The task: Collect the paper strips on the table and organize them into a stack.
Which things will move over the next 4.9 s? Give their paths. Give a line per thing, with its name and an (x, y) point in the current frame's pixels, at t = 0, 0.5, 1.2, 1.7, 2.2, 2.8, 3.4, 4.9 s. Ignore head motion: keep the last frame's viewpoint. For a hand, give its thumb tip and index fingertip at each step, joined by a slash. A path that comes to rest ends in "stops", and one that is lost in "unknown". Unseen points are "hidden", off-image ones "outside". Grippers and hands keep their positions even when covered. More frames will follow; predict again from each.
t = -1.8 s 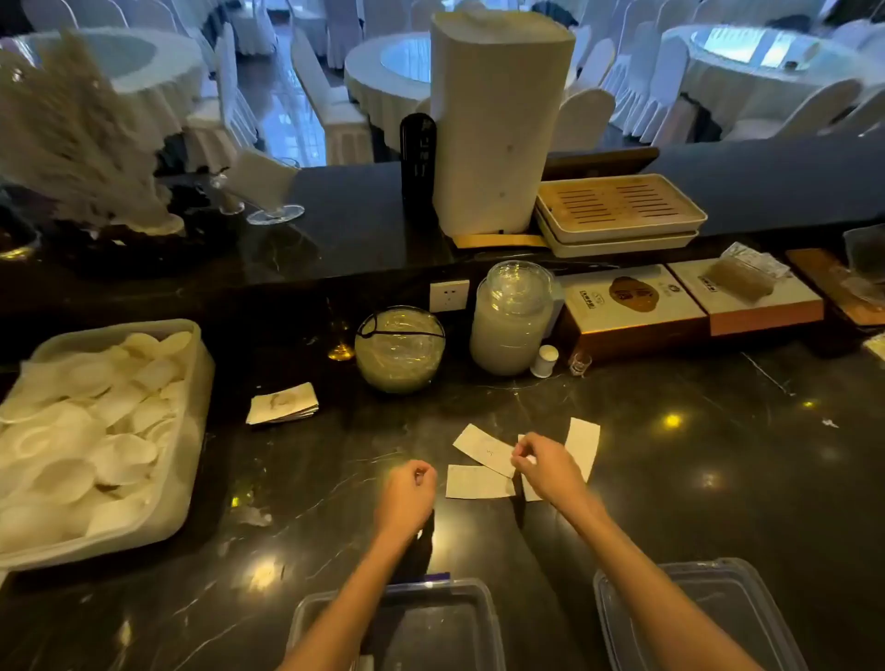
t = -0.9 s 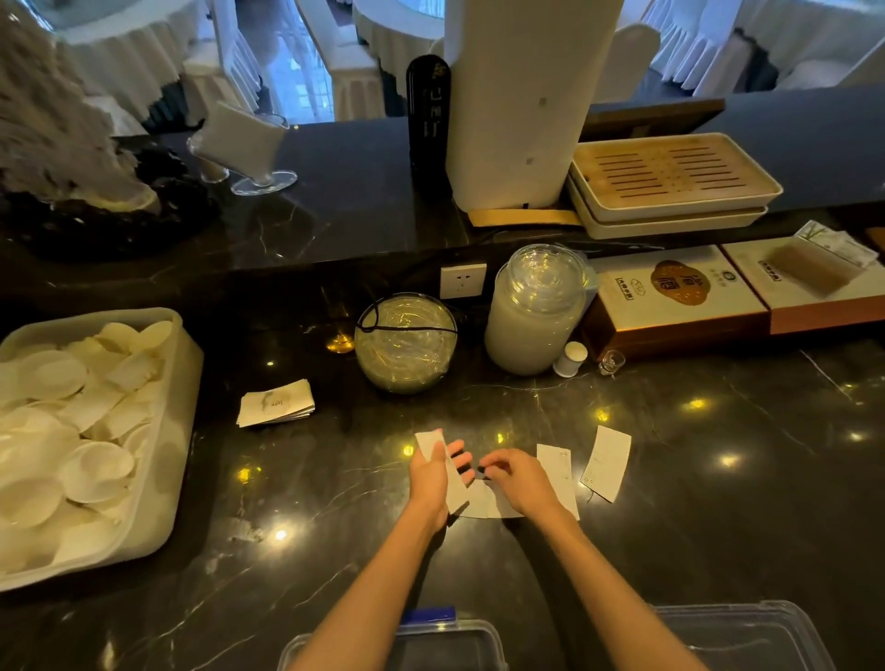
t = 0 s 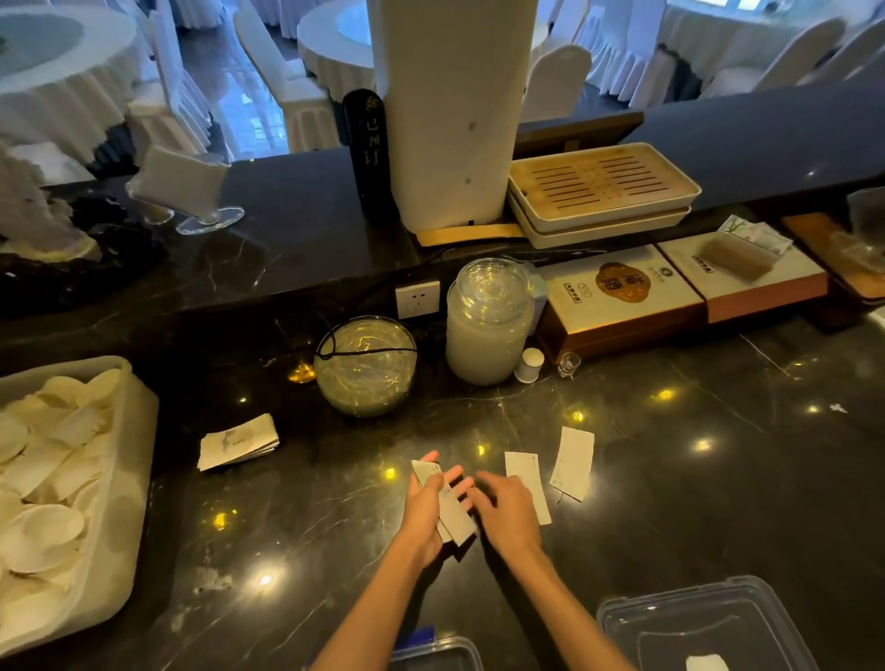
white paper strip: (527, 486) (479, 497) (445, 522) hidden hidden hidden hidden hidden
white paper strip: (573, 462) (573, 462) (574, 459) (461, 496) (364, 545) (221, 615) hidden hidden
stack of paper strips: (238, 443) (238, 443) (238, 443) (238, 443) (238, 443) (238, 443) (250, 427) (303, 528)
left hand: (444, 475)/(440, 456) (475, 488)/(455, 469) (453, 502)/(450, 477) (435, 499)/(427, 493) (315, 505)/(343, 493) (161, 574)/(187, 567) (201, 428)/(180, 430) (260, 517)/(263, 501)
right hand: (472, 485)/(476, 473) (497, 507)/(493, 498) (574, 472)/(597, 471) (466, 519)/(462, 498) (388, 547)/(395, 508) (231, 666)/(234, 640) (249, 422)/(259, 409) (298, 504)/(292, 500)

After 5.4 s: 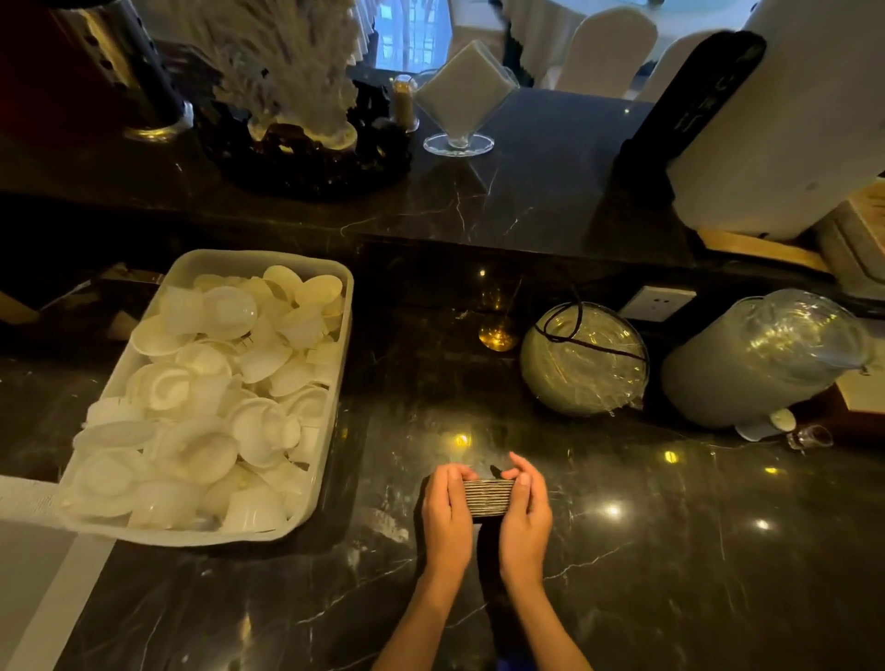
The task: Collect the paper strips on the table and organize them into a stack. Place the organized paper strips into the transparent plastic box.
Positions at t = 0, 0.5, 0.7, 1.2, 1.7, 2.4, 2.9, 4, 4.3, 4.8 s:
stack of paper strips: (487, 497) (492, 493) (489, 491) (485, 497) (519, 585) outside outside outside outside outside
left hand: (457, 471)/(473, 471) (463, 465)/(479, 471) (460, 463)/(476, 469) (444, 465)/(461, 477) (447, 547)/(494, 499) outside/(421, 637) outside/(436, 652) outside outside outside
right hand: (522, 477)/(510, 455) (527, 475)/(510, 467) (523, 477)/(506, 471) (483, 495)/(491, 472) (550, 611)/(507, 596) outside outside outside outside outside

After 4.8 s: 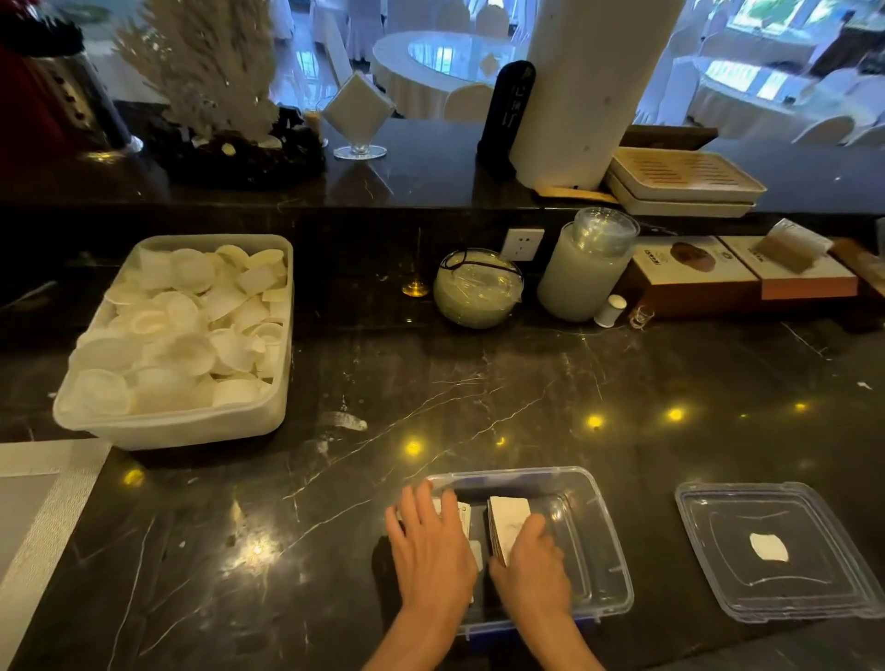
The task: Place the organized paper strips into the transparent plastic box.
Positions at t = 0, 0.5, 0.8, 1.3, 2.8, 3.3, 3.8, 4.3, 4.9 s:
stack of paper strips: (509, 527) (508, 528) (503, 527) (505, 531) (501, 534) (501, 535) (502, 544) (506, 546) (510, 556)
stack of paper strips: (454, 519) (440, 512) hidden hidden (446, 559) stops
left hand: (451, 540)/(452, 488) (464, 539)/(464, 504) (464, 539)/(453, 493) (457, 540)/(454, 500) (525, 535)/(488, 512) (519, 530)/(494, 520) (520, 530)/(509, 526) (516, 550)/(507, 523) (609, 489)/(614, 507)
right hand: (491, 556)/(522, 526) (485, 555)/(519, 524) (484, 557)/(515, 522) (483, 556)/(515, 525) (516, 513)/(497, 525) (514, 501)/(492, 519) (514, 508)/(502, 531) (526, 507)/(501, 525) (661, 498)/(652, 513)

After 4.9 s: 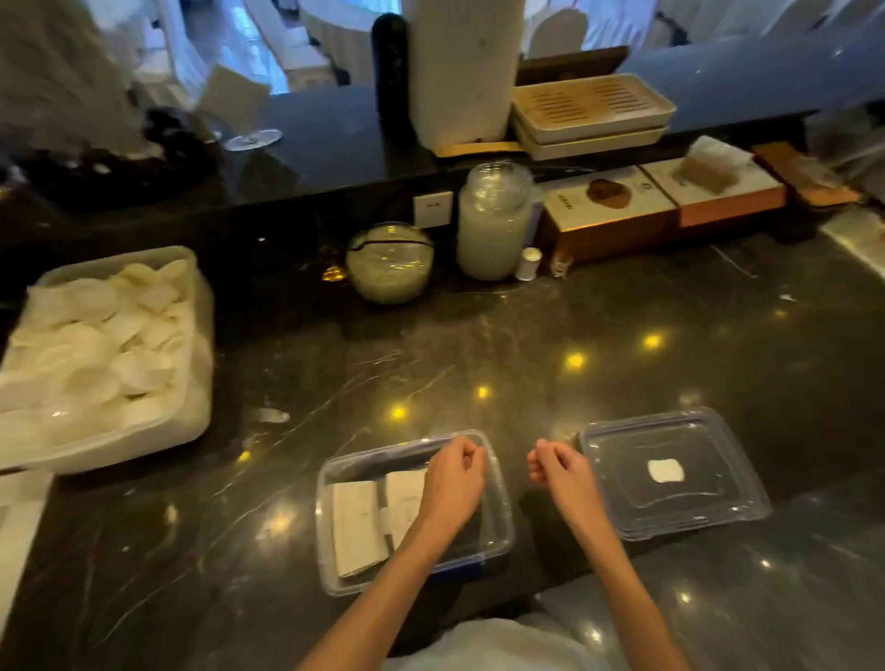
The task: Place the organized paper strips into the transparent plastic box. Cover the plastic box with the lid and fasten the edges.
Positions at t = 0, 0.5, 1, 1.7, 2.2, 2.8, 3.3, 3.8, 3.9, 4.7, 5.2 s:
stack of paper strips: (407, 506) (407, 506) (407, 506) (407, 506) (407, 506) (407, 506) (407, 506) (407, 506) (425, 499) (423, 432) (423, 432)
stack of paper strips: (358, 527) (358, 527) (358, 527) (358, 527) (358, 527) (358, 527) (358, 527) (358, 527) (376, 522) (433, 488) (433, 488)
transparent plastic box with blue clips: (413, 512) (413, 512) (413, 512) (413, 512) (413, 512) (413, 512) (413, 512) (422, 513) (424, 499) (424, 441) (426, 441)
transparent plastic lid with label: (671, 472) (678, 470) (669, 465) (479, 396) (401, 483) (413, 501) (417, 506) (420, 506) (423, 489) (423, 435) (425, 433)
left hand: (481, 449)/(483, 465) (606, 455)/(582, 450) (601, 458)/(601, 456) (407, 412)/(375, 384) (320, 486)/(324, 471) (334, 506)/(336, 491) (340, 513)/(331, 496) (347, 523)/(320, 467) (358, 521)/(324, 457) (392, 443)/(345, 443) (393, 446)/(369, 437)
right hand: (537, 448)/(525, 464) (747, 463)/(758, 456) (737, 459)/(732, 457) (552, 375)/(549, 364) (468, 452)/(473, 426) (487, 470)/(495, 441) (494, 478)/(495, 449) (494, 474)/(502, 444) (487, 445)/(489, 417) (448, 429)/(491, 386) (447, 429)/(498, 401)

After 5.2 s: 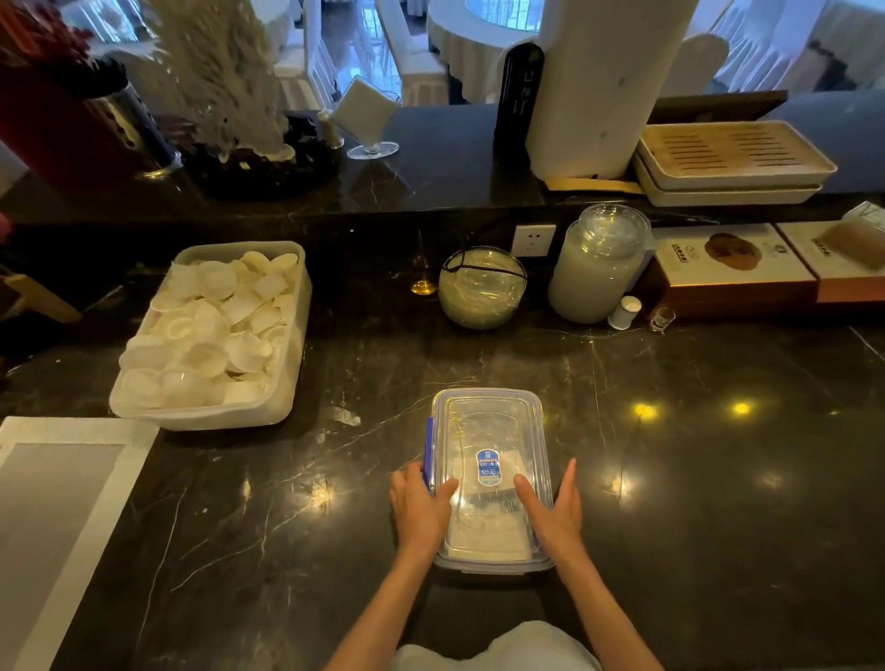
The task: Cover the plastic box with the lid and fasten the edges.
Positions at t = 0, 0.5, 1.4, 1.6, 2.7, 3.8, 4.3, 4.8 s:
stack of paper strips: (489, 473) (489, 473) (481, 468) (473, 474) (481, 464) (362, 366) stops
stack of paper strips: (489, 535) (489, 535) (496, 532) (517, 525) (535, 467) (406, 364) (408, 361) (399, 363)
transparent plastic box with blue clips: (488, 484) (489, 483) (483, 479) (468, 490) (480, 463) (374, 368) (375, 367) (367, 369)
transparent plastic lid with label: (488, 476) (489, 476) (483, 472) (468, 484) (481, 459) (365, 360) (367, 357) (358, 359)
left hand: (455, 481)/(432, 465) (455, 477)/(435, 458) (453, 484)/(430, 476) (475, 528)/(461, 528) (449, 534)/(433, 474) (342, 432)/(342, 377) (353, 414)/(348, 367) (347, 363)/(338, 353)
right hand: (513, 478)/(569, 458) (517, 480)/(528, 472) (527, 461)/(540, 442) (499, 435)/(494, 415) (524, 528)/(535, 471) (392, 430)/(388, 379) (382, 414)/(390, 368) (398, 355)/(404, 356)

